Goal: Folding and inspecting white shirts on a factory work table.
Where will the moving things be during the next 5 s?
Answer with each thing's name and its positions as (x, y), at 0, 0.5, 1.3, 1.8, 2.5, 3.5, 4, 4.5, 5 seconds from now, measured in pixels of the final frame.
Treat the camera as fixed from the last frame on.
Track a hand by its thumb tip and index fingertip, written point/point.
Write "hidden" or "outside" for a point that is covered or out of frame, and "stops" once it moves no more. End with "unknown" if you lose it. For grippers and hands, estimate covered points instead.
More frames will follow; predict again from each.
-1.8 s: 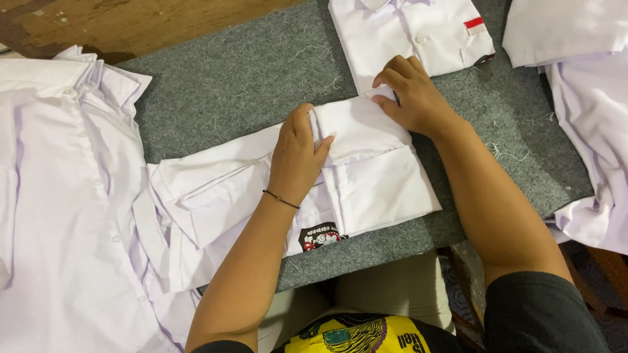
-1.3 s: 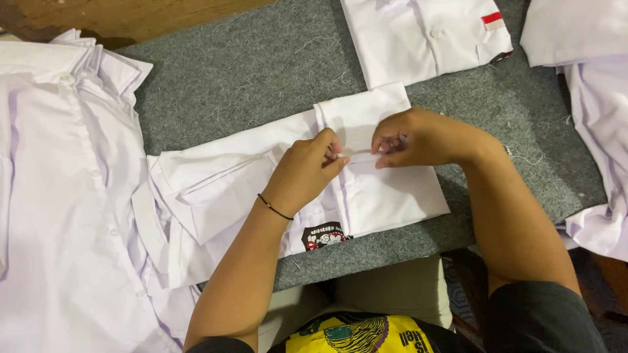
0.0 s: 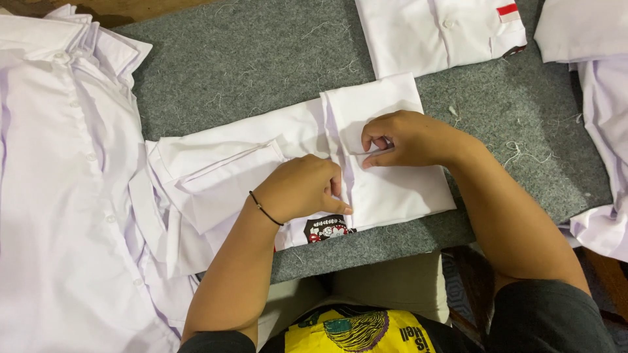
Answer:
left hand: (342, 209)/(332, 196) (328, 190)/(330, 192) (324, 134)/(325, 120) (324, 122)/(323, 121) (271, 87)/(223, 56) (286, 94)/(288, 97) (275, 90)/(223, 61) (350, 185)/(344, 182) (329, 158)/(335, 165)

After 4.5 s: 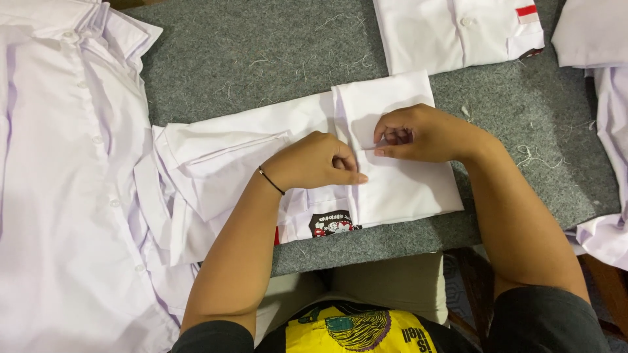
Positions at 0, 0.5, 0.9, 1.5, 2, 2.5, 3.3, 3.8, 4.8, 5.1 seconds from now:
left hand: (359, 180)/(353, 177) (338, 153)/(344, 160) (360, 144)/(363, 141) (353, 136)/(354, 137) (321, 100)/(328, 100) (315, 100)/(320, 81) (362, 168)/(360, 159) (357, 170)/(357, 164) (349, 179)/(353, 175) (349, 182)/(353, 176)
right hand: (382, 156)/(383, 145) (381, 160)/(385, 147) (380, 167)/(371, 155) (384, 165)/(370, 158) (381, 165)/(369, 158) (382, 164)/(377, 156) (369, 161)/(367, 156) (370, 143)/(371, 140) (357, 153)/(366, 143) (357, 145)/(360, 139)

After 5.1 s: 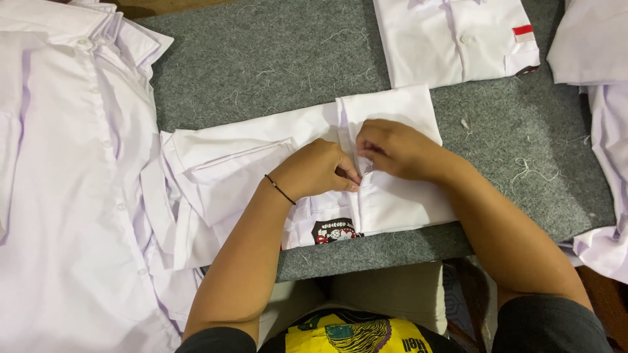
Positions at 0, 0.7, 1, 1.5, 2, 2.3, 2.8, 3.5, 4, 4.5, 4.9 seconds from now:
white shirt with red flag patch and black badge: (316, 180) (315, 178) (317, 177) (317, 175) (317, 176) (314, 174) (356, 173) (345, 180) (351, 182) stops
left hand: (353, 190)/(357, 184) (345, 134)/(345, 127) (336, 119)/(334, 89) (332, 113)/(321, 73) (336, 121)/(335, 90) (333, 160)/(340, 134) (283, 226)/(272, 185) (281, 232)/(271, 192) (273, 228)/(265, 192) (271, 239)/(270, 202) (249, 237)/(271, 213)
right hand: (361, 154)/(364, 149) (443, 80)/(448, 107) (418, 115)/(445, 125) (423, 123)/(436, 131) (430, 146)/(436, 150) (431, 155)/(437, 154) (479, 152)/(494, 134) (400, 146)/(407, 112) (386, 167)/(391, 123) (364, 206)/(360, 168) (353, 212)/(319, 203)

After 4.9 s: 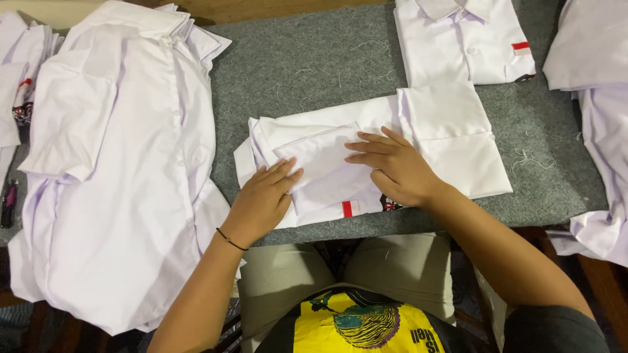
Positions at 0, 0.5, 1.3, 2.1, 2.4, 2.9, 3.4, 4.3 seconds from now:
left hand: (286, 193)/(304, 176) (308, 139)/(316, 121) (303, 181)/(316, 169) (260, 127)/(260, 121) (255, 120)/(257, 121) (270, 114)/(277, 94) (328, 160)/(314, 128) (426, 212)/(431, 181)
right hand: (376, 169)/(348, 163) (352, 187)/(344, 160) (358, 159)/(354, 154) (358, 111)/(357, 107) (358, 107)/(359, 105) (338, 112)/(337, 97) (330, 163)/(334, 131) (481, 137)/(496, 142)

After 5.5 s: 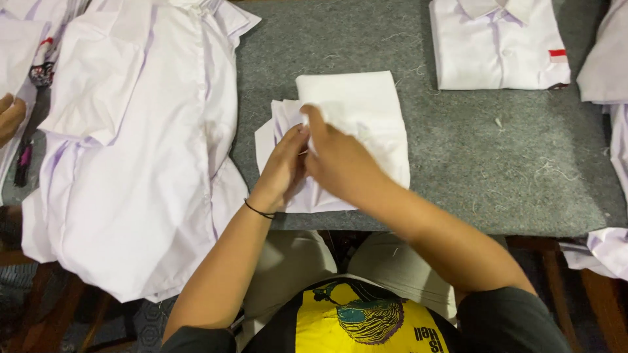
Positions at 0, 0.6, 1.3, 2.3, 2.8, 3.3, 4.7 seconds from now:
white shirt with red flag patch and black badge: (341, 142) (329, 147) (333, 148) (337, 150) stops
left hand: (303, 132)/(316, 128) (291, 141)/(276, 124) (320, 153)/(306, 125) (342, 158)/(324, 120) (313, 182)/(313, 155) (284, 187)/(285, 168) (380, 175)/(381, 139)
right hand: (312, 157)/(302, 116) (311, 216)/(303, 191) (403, 193)/(383, 174) (401, 200)/(384, 192) (380, 74)/(370, 77) (377, 89)/(376, 97) (439, 62)/(443, 47)

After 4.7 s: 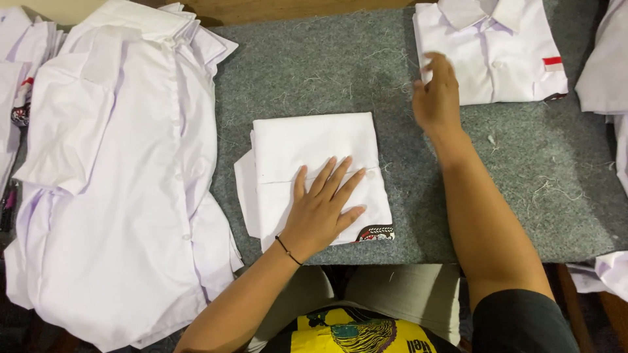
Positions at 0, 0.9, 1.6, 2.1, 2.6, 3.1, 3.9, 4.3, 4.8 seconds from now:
left hand: (362, 209)/(361, 172) (359, 208)/(360, 172) (359, 206)/(359, 173) (361, 209)/(362, 174) (270, 144)/(267, 132) (266, 146)/(265, 142) (250, 106)/(247, 77) (312, 137)/(308, 134) (294, 132)/(301, 117)
right hand: (422, 82)/(424, 67) (375, 88)/(346, 124) (379, 77)/(363, 79) (365, 92)/(333, 117) (345, 125)/(343, 119) (341, 134)/(340, 127) (344, 135)/(338, 133) stops

